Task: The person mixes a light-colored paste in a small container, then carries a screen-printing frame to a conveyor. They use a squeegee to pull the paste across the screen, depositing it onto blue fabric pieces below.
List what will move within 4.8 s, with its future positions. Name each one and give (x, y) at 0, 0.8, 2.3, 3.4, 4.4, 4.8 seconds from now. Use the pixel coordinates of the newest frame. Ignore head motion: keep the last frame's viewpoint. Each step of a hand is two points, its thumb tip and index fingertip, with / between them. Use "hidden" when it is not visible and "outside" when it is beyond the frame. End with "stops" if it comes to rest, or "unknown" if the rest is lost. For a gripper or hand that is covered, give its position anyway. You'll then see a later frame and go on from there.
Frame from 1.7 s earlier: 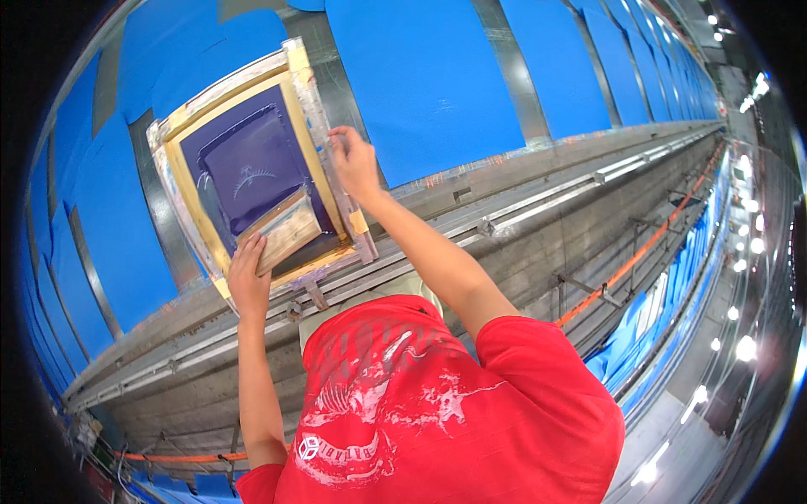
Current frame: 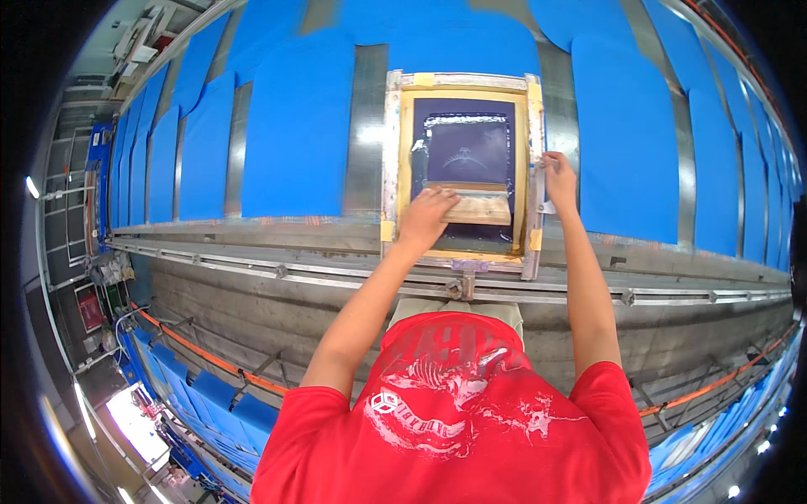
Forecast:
wooden screen-printing frame with purple mesh: (463, 170) (309, 174) (309, 168) (216, 188) (226, 186) (179, 193)
wooden squeegee: (467, 207) (305, 217) (301, 210) (217, 200) (217, 213) (181, 219)
left hand: (444, 218)/(456, 196) (291, 236)/(295, 214) (286, 227)/(288, 204) (208, 210)/(213, 198) (211, 223)/(212, 209) (178, 230)/(177, 217)
right hand: (546, 158)/(552, 153) (367, 154)/(375, 153) (363, 143)/(370, 140) (230, 177)/(234, 162) (254, 166)/(261, 163) (196, 181)/(200, 178)

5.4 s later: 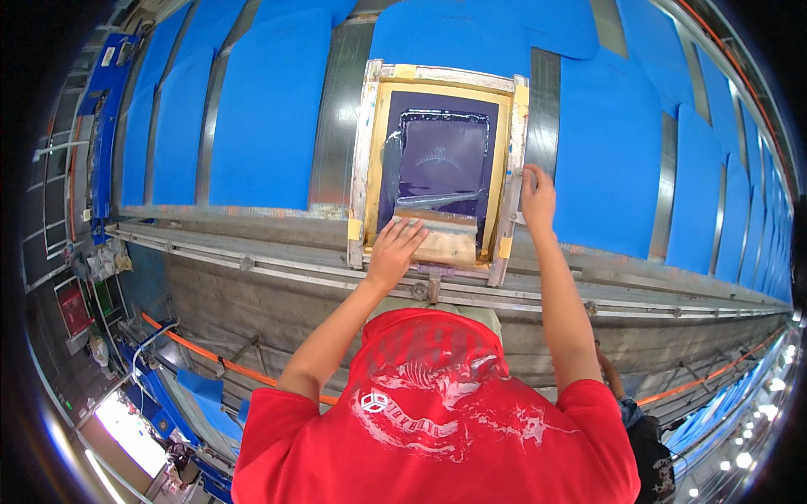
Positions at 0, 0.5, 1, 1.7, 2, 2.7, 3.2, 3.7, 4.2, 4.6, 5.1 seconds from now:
wooden screen-printing frame with purple mesh: (439, 166) (438, 170) (441, 163) (291, 155) (270, 160) (259, 162) (259, 162) (241, 160) (185, 170) (188, 169) (192, 168)
wooden squeegee: (434, 238) (444, 141) (438, 208) (296, 204) (278, 204) (282, 125) (279, 193) (251, 199) (191, 202) (192, 205) (191, 151)
left hand: (407, 243)/(424, 226) (416, 143)/(433, 133) (407, 216)/(426, 195) (282, 223)/(286, 197) (264, 224)/(265, 200) (262, 133)/(272, 121) (260, 201)/(269, 184) (240, 215)/(240, 193) (186, 215)/(184, 198) (183, 211)/(186, 199) (182, 158)/(187, 147)
right hand: (522, 171)/(528, 166) (473, 159)/(468, 136) (527, 169)/(533, 164) (370, 144)/(373, 143) (342, 147)/(344, 144) (302, 137)/(299, 118) (308, 182)/(322, 162) (302, 136)/(307, 132) (221, 154)/(225, 151) (218, 157)/(223, 148) (202, 157)/(201, 146)

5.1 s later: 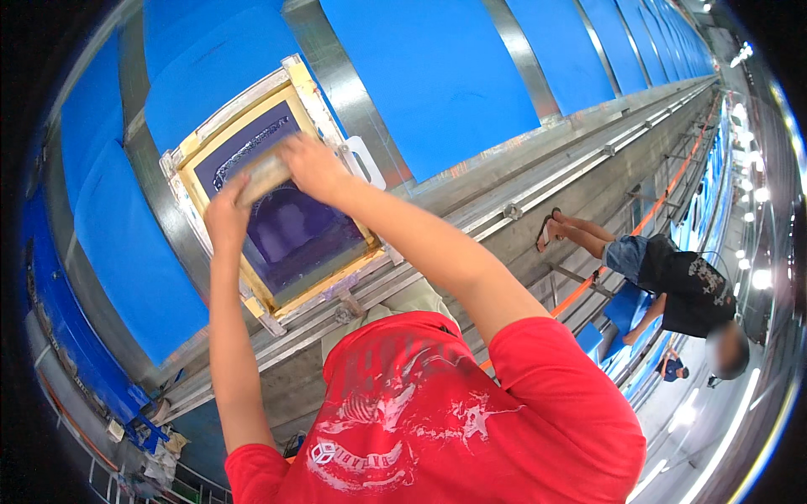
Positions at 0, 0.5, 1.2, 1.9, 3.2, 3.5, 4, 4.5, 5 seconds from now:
wooden screen-printing frame with purple mesh: (280, 197) (274, 199) (182, 273) (175, 288) (179, 280) (176, 288) (135, 314) (144, 485) (190, 499)
wooden squeegee: (261, 176) (298, 231) (220, 303) (207, 323) (150, 294) (200, 308) (155, 329) (164, 497) outside
left hand: (240, 202)/(245, 177) (280, 258)/(279, 234) (220, 329)/(206, 307) (201, 341)/(195, 326) (168, 310)/(158, 305) (206, 333)/(191, 317) (148, 352)/(164, 336) outside/(168, 489) outside
right hand: (295, 169)/(283, 155) (347, 148)/(351, 131) (230, 210)/(232, 204) (211, 243)/(213, 229) (211, 227)/(212, 212) (204, 225)/(205, 217) (153, 279)/(153, 264) (116, 459)/(100, 445) (156, 474)/(152, 474)

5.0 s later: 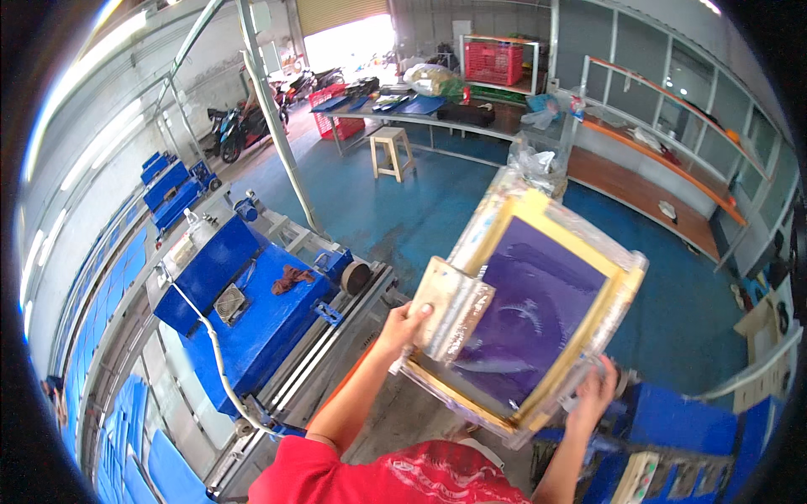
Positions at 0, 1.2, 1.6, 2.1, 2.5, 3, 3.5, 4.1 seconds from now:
wooden screen-printing frame with purple mesh: (520, 309) (608, 222) (648, 223) (688, 237) (704, 248) (715, 271) (720, 287) (735, 347)
wooden squeegee: (448, 309) (578, 210) (626, 215) (669, 226) (685, 229) (704, 253) (717, 273) (741, 333)
left hand: (430, 309)/(431, 310) (574, 202)/(565, 217) (625, 208)/(614, 220) (665, 218)/(657, 228) (689, 224)/(682, 232) (707, 244)/(700, 252) (719, 265)/(715, 273) (745, 326)/(741, 334)
right hand: (593, 372)/(600, 361) (644, 252)/(639, 258) (681, 249)/(676, 255) (709, 262)/(706, 264) (720, 274)/(715, 277) (715, 288)/(713, 293) (712, 298)/(711, 302) (717, 353)/(715, 358)

